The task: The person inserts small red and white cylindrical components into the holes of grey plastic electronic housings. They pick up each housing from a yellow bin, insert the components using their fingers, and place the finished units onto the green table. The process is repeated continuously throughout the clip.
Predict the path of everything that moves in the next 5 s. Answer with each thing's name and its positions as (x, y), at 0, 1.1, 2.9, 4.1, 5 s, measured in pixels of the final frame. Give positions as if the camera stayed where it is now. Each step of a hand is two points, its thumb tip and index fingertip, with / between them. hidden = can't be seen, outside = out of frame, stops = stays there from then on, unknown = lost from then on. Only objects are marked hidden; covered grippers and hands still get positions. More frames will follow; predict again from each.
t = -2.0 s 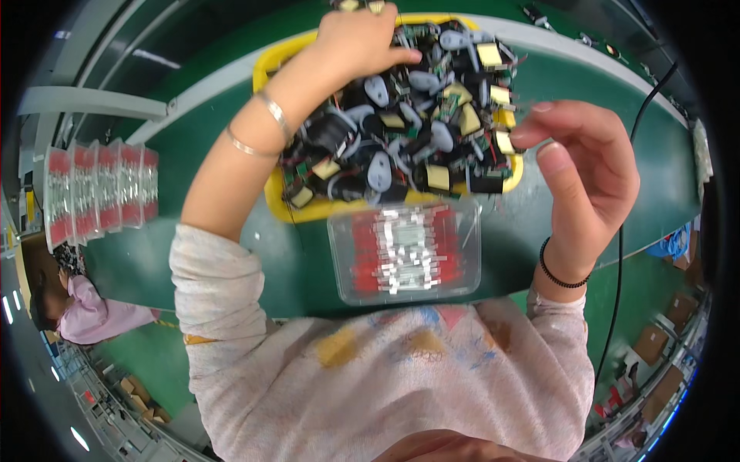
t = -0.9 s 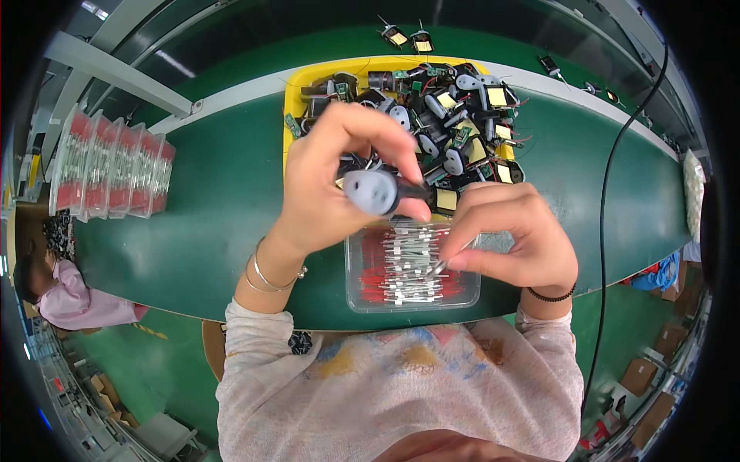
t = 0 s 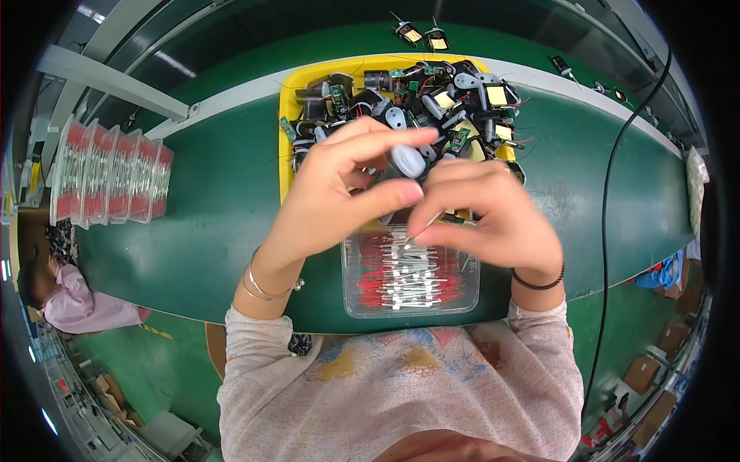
black housing with grey cap: (404, 163) (427, 185) (473, 197) (445, 225) (420, 163)
white rod with red wires: (422, 230) (531, 204) (498, 264) (458, 225) (452, 108)
left hand: (415, 189)/(418, 134) (432, 235)/(421, 155) (417, 209)/(424, 176) (406, 240)/(402, 212) (390, 155)/(373, 155)
right hand: (426, 229)/(424, 221) (529, 211)/(540, 183) (476, 253)/(512, 231) (473, 249)/(471, 230) (438, 111)/(435, 99)

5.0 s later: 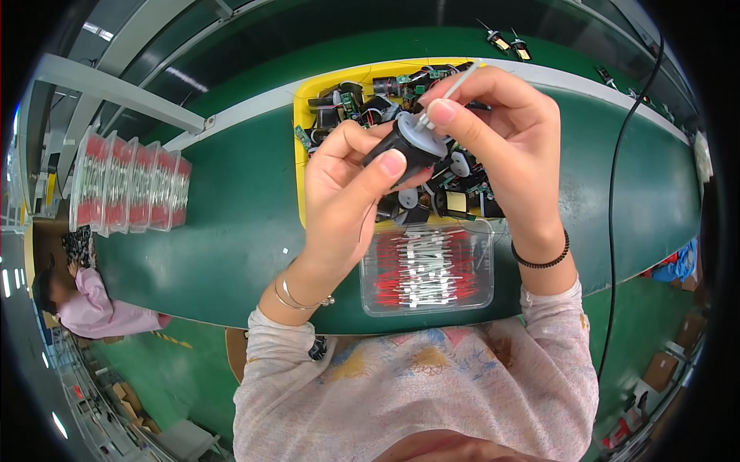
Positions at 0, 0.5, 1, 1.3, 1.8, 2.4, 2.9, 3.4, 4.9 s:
black housing with grey cap: (407, 148) (405, 46) (381, 34) (394, 45) stops
black housing with grey cap: (350, 97) (350, 97) (350, 97) (353, 96) (360, 109) (390, 128) (362, 141) (376, 217) (422, 200)
white rod with red wires: (439, 104) (433, 22) (395, 25) (408, 35) stops
white rod with red wires: hidden hidden hidden hidden hidden (450, 240) (433, 242) (472, 183) (508, 228)
left hand: (396, 155)/(381, 157) (384, 58)/(383, 64) (371, 66)/(367, 55) (347, 110)/(341, 97) (339, 92)/(341, 78) (400, 158)/(393, 96) (391, 158)/(361, 94) (389, 269)/(389, 194) (427, 213)/(425, 176)
right hand: (437, 111)/(433, 100) (530, 77)/(532, 37) (587, 98)/(585, 55) (571, 153)/(566, 104) (430, 279)/(431, 266) (454, 251)/(446, 239) (448, 246)/(441, 234) (497, 181)/(501, 170) (487, 231)/(514, 210)

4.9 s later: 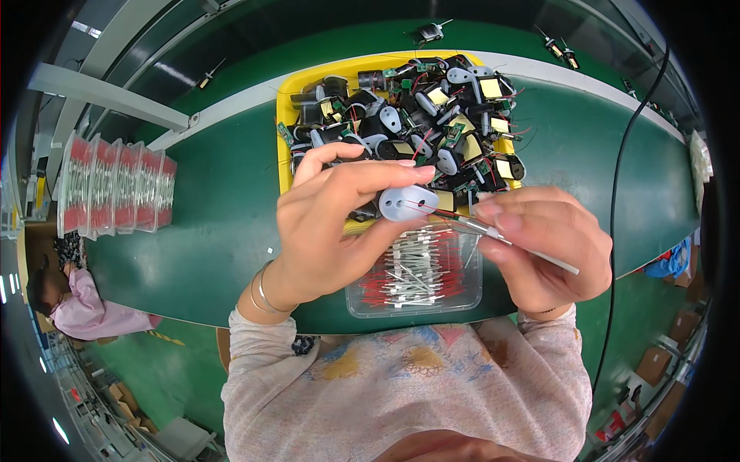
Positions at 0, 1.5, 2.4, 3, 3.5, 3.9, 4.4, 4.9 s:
black housing with grey cap: (404, 202) (402, 198) (395, 208) (399, 218) (400, 164) (386, 149) (350, 33) (350, 36)
white rod with red wires: (495, 234) (463, 238) (444, 212) (451, 219) (459, 140) (432, 109) (372, 29) (371, 31)
left hand: (410, 215)/(406, 176) (403, 208)/(407, 173) (419, 248)/(379, 196) (412, 239)/(394, 212) (401, 177)/(385, 168) (388, 157)/(376, 152) (349, 33)/(342, 24) (397, 89)/(404, 76)
right hand: (473, 236)/(502, 217) (451, 247)/(462, 239) (455, 218)/(459, 202) (462, 224)/(454, 208) (454, 145)/(452, 93) (434, 111)/(427, 97) (537, 93)/(545, 51) (545, 169)/(540, 124)

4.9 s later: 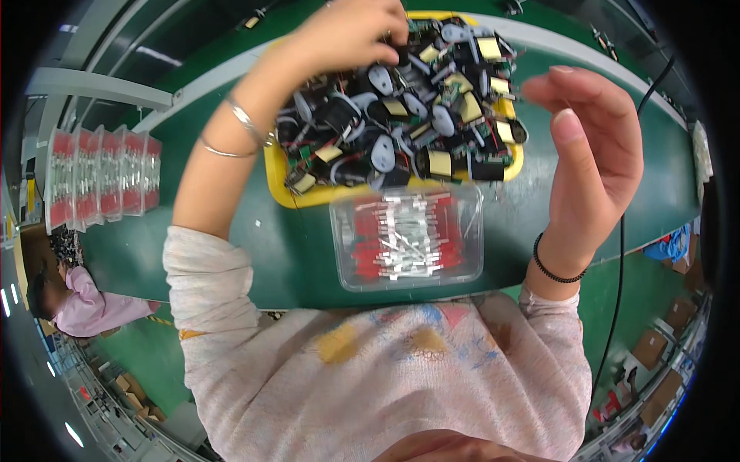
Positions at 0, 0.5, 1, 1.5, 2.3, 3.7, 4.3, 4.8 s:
black housing with grey cap: hidden (404, 77) (373, 100) (347, 157) (404, 141) (397, 162) (391, 158) (391, 161)
white rod with red wires: hidden hidden (467, 203) (441, 104) (575, 141) (497, 229) (479, 236) (495, 220)
left hand: (392, 49)/(399, 36) (371, 67)/(384, 46) (372, 127)/(378, 66) (339, 193)/(368, 138) (426, 195)/(395, 103) (420, 199)/(358, 135) (417, 199)/(343, 139) (417, 197)/(345, 141)
right hand: (560, 129)/(553, 81) (411, 245)/(414, 232) (477, 199)/(465, 184) (463, 110)/(451, 77) (573, 163)/(579, 114) (469, 218)/(535, 207) (453, 238)/(518, 222) (469, 215)/(533, 195)

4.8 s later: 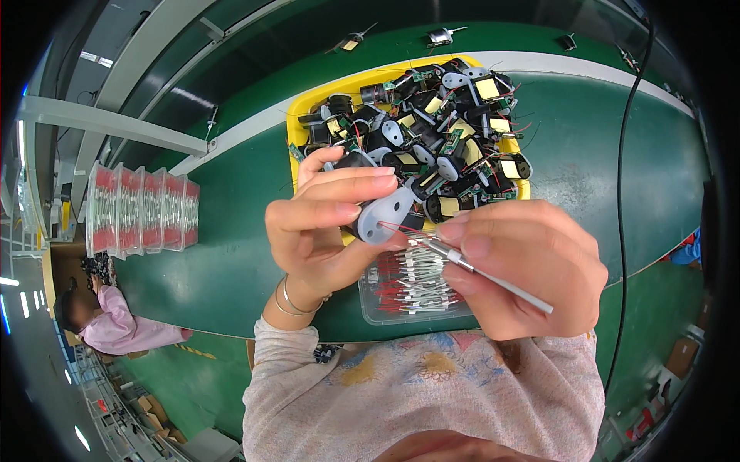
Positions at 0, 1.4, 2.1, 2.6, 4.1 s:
black housing with grey cap: (384, 216) (380, 201) (357, 239) (363, 173) hidden
white rod with red wires: (460, 260) (418, 203) (391, 234) (412, 153) hidden
left hand: (412, 242)/(343, 205) (404, 245)/(370, 176) (389, 256)/(368, 228) (377, 185)/(367, 162) (414, 86)/(407, 61)
right hand: (446, 256)/(481, 238) (440, 212)/(438, 198) (450, 238)/(429, 219) (427, 168)/(422, 124) (561, 145)/(534, 104)

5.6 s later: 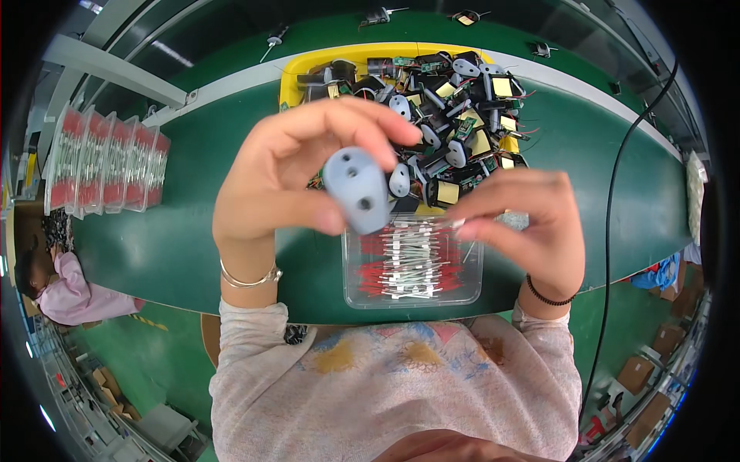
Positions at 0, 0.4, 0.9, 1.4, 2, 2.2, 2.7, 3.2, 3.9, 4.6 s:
black housing with grey cap: (356, 189) (413, 222) (427, 203) (436, 187) (426, 184) (425, 184) (419, 180) (416, 190) (423, 215) (416, 138)
white rod with red wires: (456, 224) (452, 189) (558, 134) (533, 172) (499, 234) (490, 230) (482, 227) (451, 191) (464, 214) (468, 104)
left hand: (361, 237)/(387, 169) (407, 269)/(429, 210) (433, 242)/(438, 176) (445, 204)/(437, 157) (435, 196)/(423, 158) (431, 193)/(420, 156) (425, 193)/(415, 152) (431, 208)/(425, 164) (432, 234)/(422, 201) (415, 147)/(402, 132)
right hand: (462, 233)/(459, 217) (493, 186)/(474, 172) (546, 143)/(547, 113) (528, 187)/(544, 164) (477, 241)/(525, 221) (473, 237)/(518, 222) (476, 241)/(512, 223) (467, 208)/(477, 191) (484, 228)/(484, 213) (467, 108)/(465, 88)

